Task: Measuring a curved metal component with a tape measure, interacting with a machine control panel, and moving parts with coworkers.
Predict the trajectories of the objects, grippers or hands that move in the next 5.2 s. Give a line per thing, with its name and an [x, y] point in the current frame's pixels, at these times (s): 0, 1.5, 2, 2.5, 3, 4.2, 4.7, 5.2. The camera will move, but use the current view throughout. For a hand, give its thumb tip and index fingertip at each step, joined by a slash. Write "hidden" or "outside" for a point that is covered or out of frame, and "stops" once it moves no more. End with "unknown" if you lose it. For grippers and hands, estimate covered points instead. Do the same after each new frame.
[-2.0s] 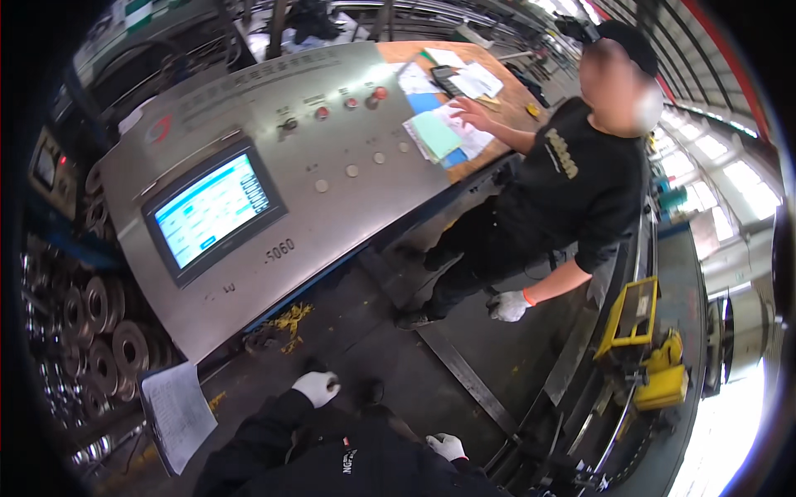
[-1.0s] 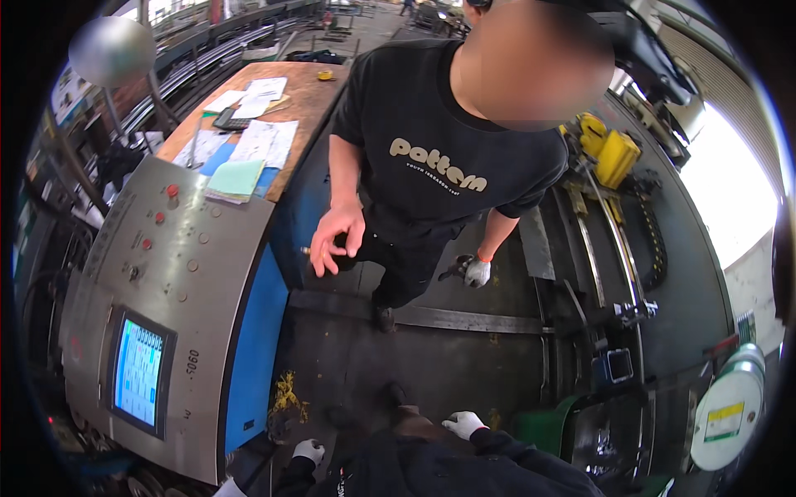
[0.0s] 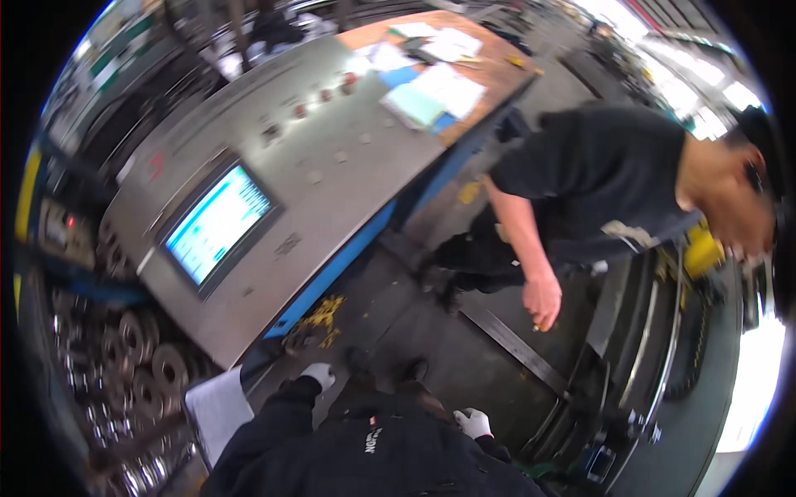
left hand: [333, 375]/[330, 373] [334, 368]/[335, 367] [345, 349]/[344, 347] [365, 315]/[365, 315] [364, 322]/[366, 322] [359, 326]/[360, 324] stops
right hand: [455, 413]/[458, 417] [456, 401]/[458, 411] [449, 419]/[449, 427] [424, 422]/[423, 428] [423, 427]/[423, 433] [441, 417]/[443, 425] [438, 418]/[442, 423] [436, 420]/[439, 426]

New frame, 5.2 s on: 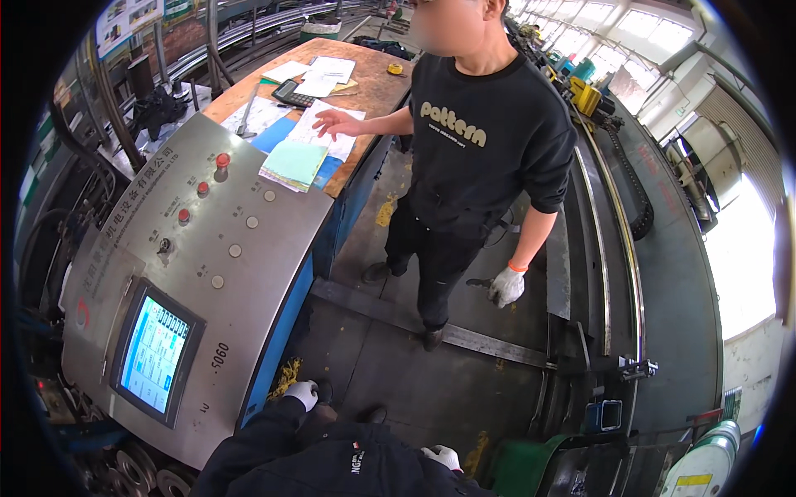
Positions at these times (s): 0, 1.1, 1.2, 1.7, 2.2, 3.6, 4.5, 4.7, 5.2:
left hand: [314, 392]/[315, 387] [339, 463]/[335, 459] [340, 462]/[336, 458] [336, 471]/[332, 465] [336, 476]/[333, 471] outside [165, 369]/[156, 363] [157, 367]/[142, 362] [126, 376]/[117, 374]
right hand: [425, 450]/[431, 453] [466, 420]/[470, 415] [466, 422]/[469, 417] [360, 447]/[358, 434] [280, 479]/[274, 464] [261, 469]/[247, 450] [213, 363]/[184, 335] [210, 352]/[179, 323] [319, 363]/[312, 335]

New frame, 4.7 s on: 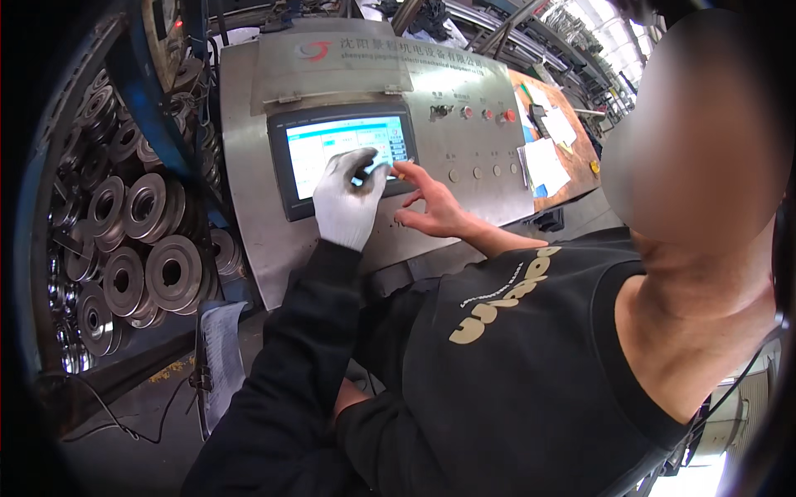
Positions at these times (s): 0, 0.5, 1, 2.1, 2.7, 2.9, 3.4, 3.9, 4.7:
left hand: [381, 169]/[372, 149] [400, 139]/[394, 126] [414, 238]/[414, 225] [623, 333]/[626, 330] [652, 262]/[658, 256] [668, 246]/[672, 239] [655, 251]/[657, 249] [617, 225]/[614, 223] [598, 290]/[592, 291]
right hand: [403, 212]/[402, 167] [459, 301]/[471, 278] [428, 443]/[434, 443] [505, 401]/[497, 406] [554, 365]/[550, 366] [578, 336]/[572, 341] [617, 298]/[614, 299] [622, 278]/[620, 280] [623, 272]/[622, 273]

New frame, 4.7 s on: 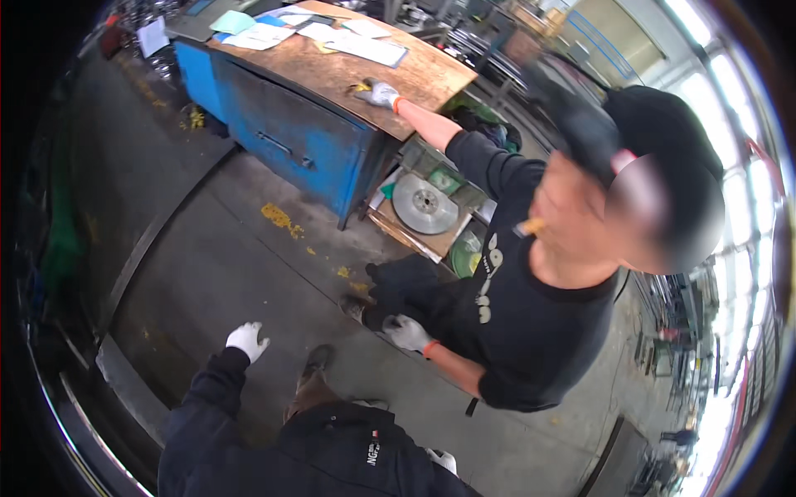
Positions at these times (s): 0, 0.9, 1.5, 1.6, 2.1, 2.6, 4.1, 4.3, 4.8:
left hand: [266, 341]/[258, 327] [396, 338]/[396, 327] [480, 355]/[477, 348] [491, 355]/[487, 348] [576, 380]/[574, 375] [596, 387]/[592, 382] [642, 428]/[641, 424] [650, 442]/[650, 440] [654, 447]/[653, 444]
right hand: [428, 451]/[427, 454] [419, 451]/[413, 453] [475, 456]/[465, 457] [485, 458]/[475, 459] [533, 453]/[522, 455] [580, 461]/[574, 463] [621, 472]/[618, 472] [622, 473]/[620, 473] [632, 481]/[629, 481]

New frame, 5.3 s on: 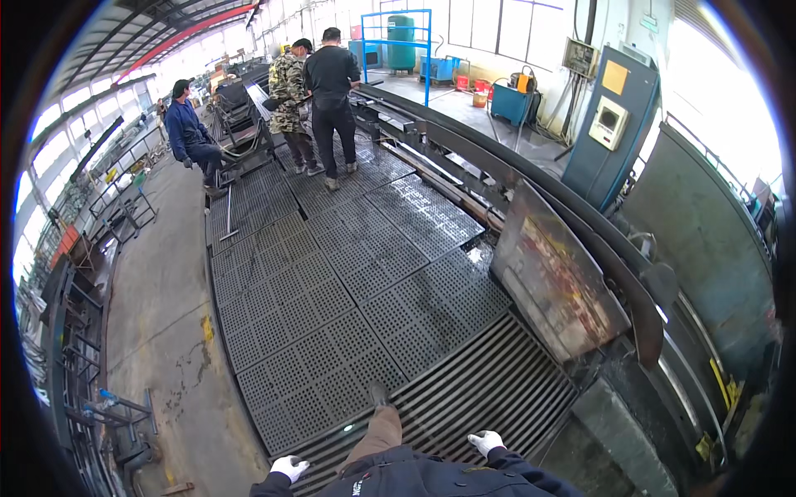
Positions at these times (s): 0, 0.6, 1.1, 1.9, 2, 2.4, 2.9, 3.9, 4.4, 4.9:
left hand: [309, 465]/[300, 464] [312, 316]/[304, 319] [324, 256]/[315, 264] [282, 221]/[278, 231] [274, 217]/[269, 227] [239, 206]/[235, 215] [204, 218]/[202, 227] [161, 192]/[160, 195] [160, 188]/[158, 192] [179, 149]/[179, 150]
right hand: [470, 436]/[473, 439] [443, 325]/[449, 331] [429, 243]/[433, 249] [365, 199]/[374, 202] [350, 191]/[359, 194] [311, 187]/[319, 189] [252, 168]/[258, 170] [203, 162]/[206, 164] [208, 134]/[208, 136] [210, 129]/[212, 130]

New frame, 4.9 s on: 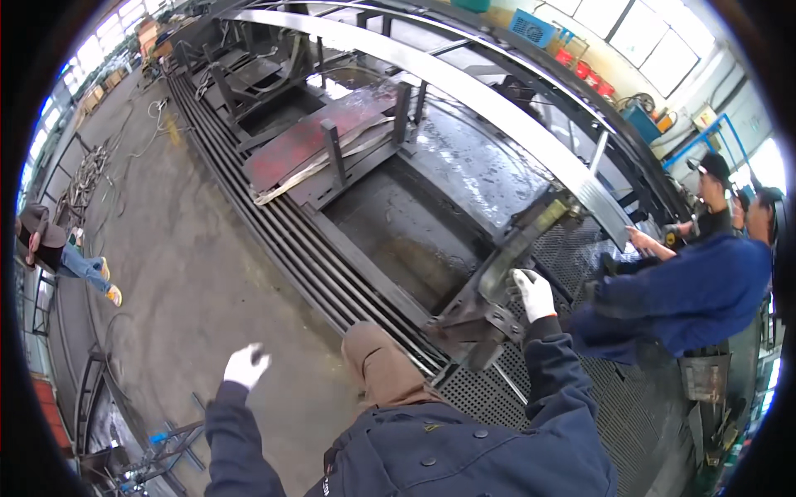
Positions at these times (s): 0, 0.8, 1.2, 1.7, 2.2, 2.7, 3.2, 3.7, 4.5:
left hand: [271, 361]/[262, 351] [193, 187]/[194, 187] [231, 90]/[232, 91] [279, 35]/[283, 36] [304, 27]/[306, 30] [323, 29]/[326, 31] [334, 25]/[337, 27] [342, 24]/[345, 27] [360, 14]/[365, 18]
right hand: [517, 274]/[512, 274] [391, 137]/[386, 147] [391, 92]/[389, 95] [359, 78]/[357, 82] [378, 62]/[376, 64] [363, 64]/[361, 67] [359, 56]/[358, 59] [355, 58]/[354, 61] [476, 28]/[476, 35]

